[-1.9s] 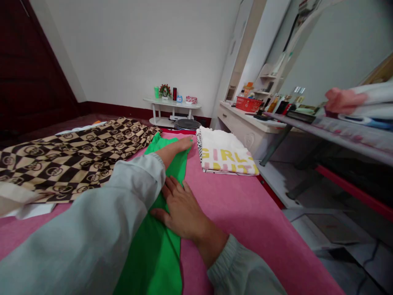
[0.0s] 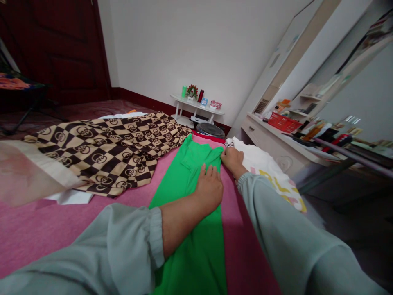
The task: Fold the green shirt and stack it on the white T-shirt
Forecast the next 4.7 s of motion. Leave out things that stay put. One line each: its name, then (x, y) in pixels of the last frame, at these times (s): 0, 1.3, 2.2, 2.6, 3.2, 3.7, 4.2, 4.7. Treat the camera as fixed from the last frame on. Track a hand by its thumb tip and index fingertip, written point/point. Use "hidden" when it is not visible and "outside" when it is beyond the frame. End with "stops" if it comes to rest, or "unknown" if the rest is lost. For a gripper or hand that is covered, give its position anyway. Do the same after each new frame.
green shirt: (196, 234) (178, 272) outside (193, 225) (192, 207) (198, 209) (189, 204) (189, 198)
left hand: (222, 184)/(220, 173) (189, 223)/(201, 212) unknown
right hand: (225, 153)/(225, 156) (238, 278)/(221, 260) unknown

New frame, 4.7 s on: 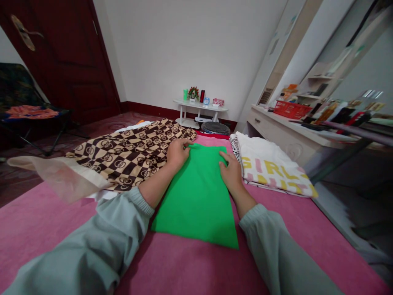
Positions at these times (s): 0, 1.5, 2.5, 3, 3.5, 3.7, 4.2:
green shirt: (198, 193) (201, 195) (202, 276) (200, 244) (200, 254) (196, 247) (198, 249)
left hand: (187, 150)/(191, 145) (198, 227)/(207, 205) unknown
right hand: (220, 163)/(218, 154) (212, 211)/(217, 178) (259, 186)/(253, 181) (243, 188)/(239, 182) unknown

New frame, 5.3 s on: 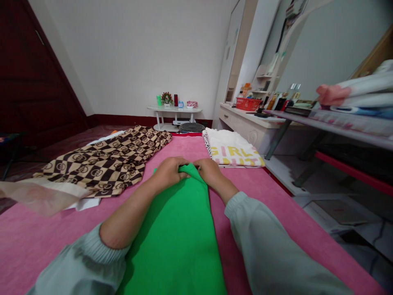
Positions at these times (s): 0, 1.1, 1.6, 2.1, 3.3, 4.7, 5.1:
green shirt: (176, 223) (181, 225) (182, 226) (179, 224) (179, 235) (135, 165) (172, 201)
left hand: (189, 176)/(192, 171) (195, 178)/(196, 174) (189, 178)/(191, 173) (164, 184)/(159, 173) (183, 195)/(176, 176) (114, 195)/(115, 183) (221, 285)/(221, 249)
right hand: (194, 170)/(191, 171) (206, 168)/(207, 173) (205, 161)/(205, 165) (198, 175)/(199, 166) (185, 177)/(188, 163) (166, 134)/(167, 138) (211, 170)/(210, 164)

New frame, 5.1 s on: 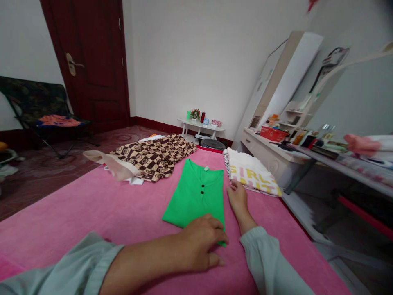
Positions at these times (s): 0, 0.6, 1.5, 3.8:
left hand: (228, 266)/(231, 244) (191, 181)/(195, 176) (187, 162)/(186, 162) (188, 195)/(177, 195)
right hand: (228, 183)/(228, 178) (211, 189)/(205, 188) (181, 211)/(176, 194) (213, 194)/(217, 176)

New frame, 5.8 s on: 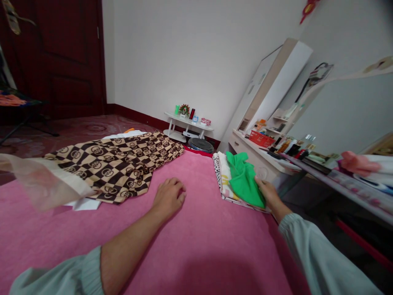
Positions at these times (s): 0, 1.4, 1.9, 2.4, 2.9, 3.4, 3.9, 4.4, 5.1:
green shirt: (243, 180) (250, 188) stops
brown checkered garment: (114, 166) (114, 166) (114, 166) (114, 166) (114, 166) (114, 166) (118, 161) (149, 204) (165, 232)
left hand: (184, 193)/(185, 192) (184, 195)/(185, 192) (183, 199)/(185, 193) (183, 198)/(185, 193) (184, 198)/(185, 193) (167, 187)/(170, 183) (130, 180)/(129, 175) (209, 240)/(206, 239) (156, 196)/(150, 179)
right hand: (254, 178)/(253, 181) (200, 206)/(204, 191) (230, 204)/(229, 191) (245, 205)/(259, 201) (204, 204)/(207, 184) (189, 217)/(189, 201) (190, 217)/(190, 201) (218, 200)/(214, 193) (201, 212)/(204, 192)

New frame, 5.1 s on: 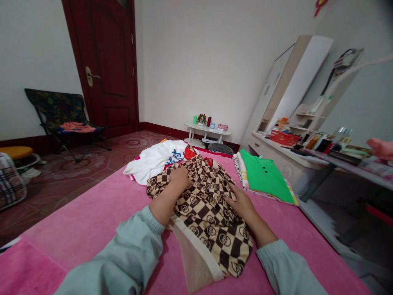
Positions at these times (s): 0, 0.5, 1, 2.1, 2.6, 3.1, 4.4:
brown checkered garment: (203, 205) (202, 209) (205, 230) (231, 197) (231, 186) (222, 194) (219, 203)
right hand: (227, 197)/(228, 183) (225, 206)/(223, 209) (224, 188)/(221, 180) (241, 184)/(242, 181) (254, 173)/(253, 168) (260, 198)/(261, 190) unknown

